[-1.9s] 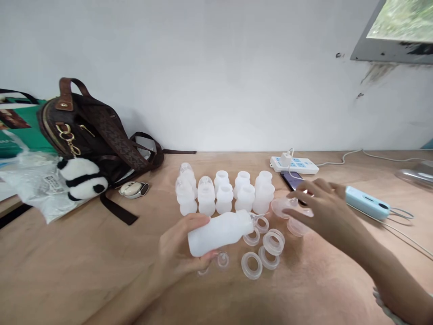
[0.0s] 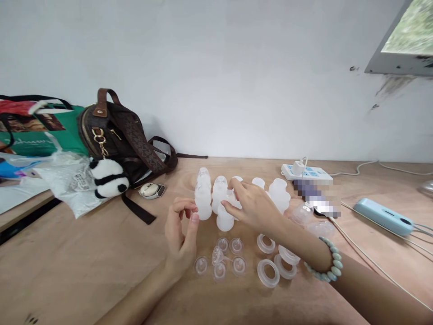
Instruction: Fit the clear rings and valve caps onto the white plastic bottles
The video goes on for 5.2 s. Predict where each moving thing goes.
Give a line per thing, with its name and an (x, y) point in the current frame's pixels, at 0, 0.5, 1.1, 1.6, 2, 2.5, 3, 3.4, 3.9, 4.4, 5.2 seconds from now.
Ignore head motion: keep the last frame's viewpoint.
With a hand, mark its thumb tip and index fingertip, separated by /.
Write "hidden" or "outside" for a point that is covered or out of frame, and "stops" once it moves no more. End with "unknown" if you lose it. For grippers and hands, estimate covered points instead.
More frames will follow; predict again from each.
white plastic bottle: (228, 208) (220, 181) stops
white plastic bottle: (241, 204) (241, 204) (241, 204) (241, 204) (241, 204) (241, 204) (241, 204) (241, 204) (241, 204) (240, 205) (240, 217)
clear screw ring: (266, 243) (266, 243) (266, 242) (265, 233) (253, 238) (246, 243) (245, 249) (241, 253) (245, 250) (244, 227) (278, 222)
clear silicone valve nipple: (217, 256) (217, 256) (217, 255) (214, 248) (233, 235) (245, 242) (250, 249) (251, 251) (257, 250) (252, 227) (285, 224)
clear dome cap: (238, 186) (220, 173) stops
left hand: (193, 212)/(197, 210) (205, 211)/(209, 217) (223, 257)/(217, 250) (218, 251)/(211, 246) (236, 243)/(232, 232) (251, 253)/(243, 245) (252, 259)/(241, 249) (250, 266)/(242, 242) (253, 261)/(240, 239) (227, 225)/(225, 216) (233, 235)/(226, 215)
right hand: (225, 200)/(229, 196) (216, 192)/(225, 185) (273, 247)/(273, 243) (268, 236)/(269, 235) (256, 247)/(250, 228) (251, 256)/(251, 247) (256, 249)/(257, 262) (261, 250)/(268, 262) (252, 262)/(249, 236) (243, 232)/(246, 222) (281, 231)/(269, 208)

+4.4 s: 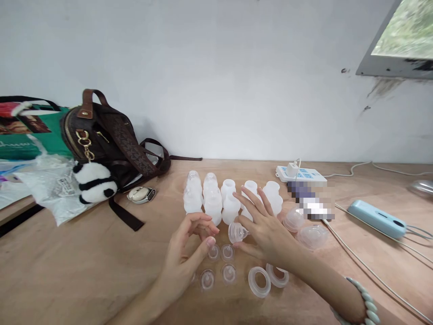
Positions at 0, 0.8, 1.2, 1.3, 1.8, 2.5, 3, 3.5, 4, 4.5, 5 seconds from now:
white plastic bottle: (231, 209) (226, 225) (224, 230) (224, 230) (229, 236) (233, 233) (227, 235) (248, 271) (236, 259) (226, 240) (226, 239)
clear screw ring: (235, 233) (264, 231) (259, 223) (259, 225) (260, 232) (265, 228) (259, 233) (273, 250) (266, 242) (256, 227) (258, 229)
clear silicone valve nipple: (242, 233) (270, 234) (269, 224) (269, 225) (270, 230) (275, 224) (275, 228) (275, 232) (276, 237) (268, 222) (271, 226)
clear dome cap: hidden hidden hidden hidden hidden hidden hidden (295, 214) (295, 214) (296, 217) (284, 220)
left hand: (213, 233)/(212, 223) (218, 244)/(213, 222) (208, 221)/(216, 228) (208, 220)/(216, 231) (217, 246)/(218, 223) (220, 244)/(221, 222) (212, 221)/(221, 235) unknown
right hand: (233, 238)/(237, 227) (267, 240)/(256, 215) (269, 224)/(256, 216) (271, 227)/(255, 224) (259, 234)/(254, 225) (299, 206)/(256, 211) (262, 248)/(257, 224) (253, 225)/(274, 245) (260, 244)/(256, 240) (287, 209)/(305, 213) (289, 223)/(278, 206)

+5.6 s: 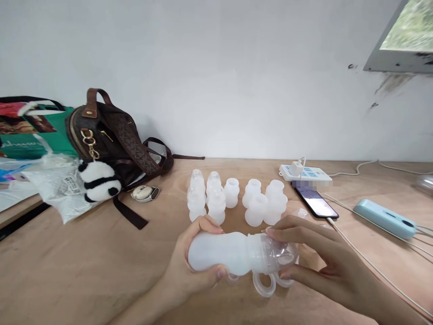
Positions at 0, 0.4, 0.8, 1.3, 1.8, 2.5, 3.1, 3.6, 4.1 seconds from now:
white plastic bottle: (222, 253) (224, 253) (232, 238) (234, 208) stops
clear screw ring: (258, 253) (257, 252) (255, 225) (237, 195) stops
clear screw ring: (287, 256) (287, 256) (287, 256) (287, 256) (288, 256) (247, 251) (235, 245) (234, 253) (228, 275)
clear silicone valve nipple: (274, 252) (272, 254) (267, 220) hidden hidden hidden hidden hidden hidden
clear silicone valve nipple: (218, 249) (218, 249) (218, 249) (218, 249) (218, 249) (227, 242) (235, 245) (239, 253) (237, 272)
clear dome cap: (281, 252) (276, 254) (270, 220) (239, 189) stops
left hand: (229, 269)/(220, 238) (233, 267)/(221, 242) (223, 252)/(221, 226) (209, 229)/(214, 222) (218, 260)/(226, 244) (233, 250)/(231, 238) (239, 254)/(233, 231) (242, 272)/(241, 243) (240, 300)/(226, 269)
right hand: (278, 266)/(268, 242) (272, 262)/(263, 244) (269, 225)/(265, 205) (238, 198)/(235, 188) (279, 244)/(273, 236) (244, 267)/(239, 242) (235, 262)/(234, 236) (243, 250)/(249, 270) (239, 268)/(257, 284)

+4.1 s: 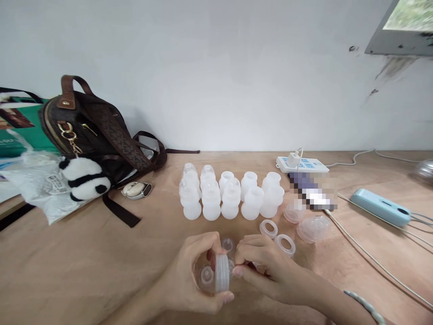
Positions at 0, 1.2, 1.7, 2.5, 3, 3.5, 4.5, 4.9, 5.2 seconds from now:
white plastic bottle: (227, 180) (227, 180) (227, 180) (245, 207) (231, 223) (227, 219) (229, 230) stops
clear screw ring: (222, 273) (223, 260) (216, 251) (210, 274) (229, 268) (268, 213) (260, 223) stops
clear silicone valve nipple: (231, 269) (237, 262) (230, 249) (226, 273) (241, 271) (278, 214) (270, 223) (272, 226) (268, 221)
left hand: (234, 297)/(219, 266) (235, 287)/(227, 260) (224, 261)/(224, 247) (200, 303)/(230, 260) (235, 300)/(237, 257) (219, 232)/(226, 240) (216, 244)/(227, 222) (220, 246)/(228, 225) (219, 248)/(228, 229)
right hand: (232, 265)/(251, 281) (227, 270)/(216, 244) (246, 173)/(236, 177) (274, 208)/(278, 220) (241, 283)/(238, 256) (264, 223)/(268, 204) (258, 221)/(253, 214) (255, 232)/(255, 228) (260, 225)/(254, 221)

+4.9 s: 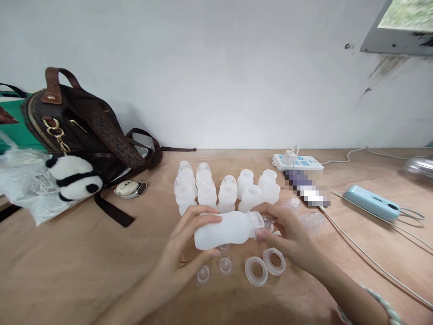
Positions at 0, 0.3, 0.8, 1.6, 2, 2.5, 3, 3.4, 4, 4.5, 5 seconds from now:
white plastic bottle: (225, 229) (225, 230) (225, 234) (222, 232) (225, 242) (222, 246) (218, 239) (217, 242) (220, 251) (224, 259) (227, 246)
clear screw ring: (256, 225) (253, 223) (254, 230) (254, 230) (259, 239) (256, 237) (252, 228) (252, 230) (255, 250) (261, 259) (259, 243)
clear silicone valve nipple: (267, 224) (264, 219) (266, 226) (267, 229) (272, 237) (269, 232) (265, 223) (267, 230) (273, 250) (278, 259) (276, 244)
clear dome cap: (291, 207) (291, 207) (291, 207) (291, 207) (291, 207) (291, 207) (309, 182) (272, 230) (279, 249) (285, 258) (282, 244)
left hand: (215, 245)/(224, 224) (215, 247)/(224, 228) (215, 248)/(225, 231) (214, 242)/(217, 220) (216, 258)/(222, 235) (206, 257)/(219, 249) (205, 252)/(212, 238) (211, 258)/(212, 239) (223, 271)/(216, 242) (224, 279)/(220, 251) (228, 267)/(223, 230)
right hand: (250, 230)/(251, 226) (255, 223)/(249, 219) (252, 228)/(252, 230) (268, 252)/(246, 207) (250, 246)/(254, 235) (282, 209)/(270, 198) (302, 187)/(307, 186) (263, 242)/(256, 220) (263, 268)/(253, 241) (249, 280)/(247, 243) (250, 261)/(260, 229)

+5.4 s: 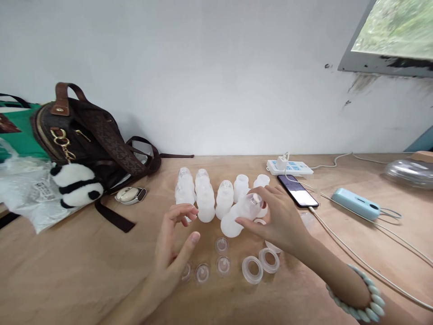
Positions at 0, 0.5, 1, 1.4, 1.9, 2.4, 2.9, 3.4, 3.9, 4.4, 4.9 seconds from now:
white plastic bottle: (236, 219) (225, 208) (224, 204) stops
white plastic bottle: (246, 204) (246, 204) (246, 204) (246, 204) (246, 204) (246, 204) (246, 204) (246, 204) (245, 200) (218, 227) (213, 224)
clear screw ring: (248, 209) (228, 196) (225, 192) stops
clear screw ring: (261, 225) (261, 225) (261, 225) (259, 227) (222, 242) (221, 244) (212, 245) (214, 247) (245, 214) (243, 235) (244, 216)
clear silicone valve nipple: (222, 244) (222, 244) (222, 244) (222, 244) (222, 244) (223, 243) (222, 243) (225, 247) (255, 215) (257, 232) (255, 215)
clear dome cap: (254, 204) (229, 190) (226, 186) stops
left hand: (193, 229)/(194, 212) (191, 229)/(194, 214) (200, 226)/(207, 228) (203, 226)/(209, 229) (203, 226)/(209, 229) (215, 239)/(219, 228) (224, 260)/(216, 237) (228, 263)/(212, 238) (215, 236)/(211, 221) (223, 247)/(216, 220) (202, 214)/(205, 223)
right hand: (238, 215)/(249, 203) (218, 202)/(231, 189) (243, 188)/(247, 186) (268, 228)/(265, 236) (232, 237)/(227, 244) (224, 237)/(225, 245) (231, 240)/(237, 251) (219, 256)/(215, 237) (247, 221)/(248, 214) (245, 241)/(243, 227) (248, 223)/(243, 207)

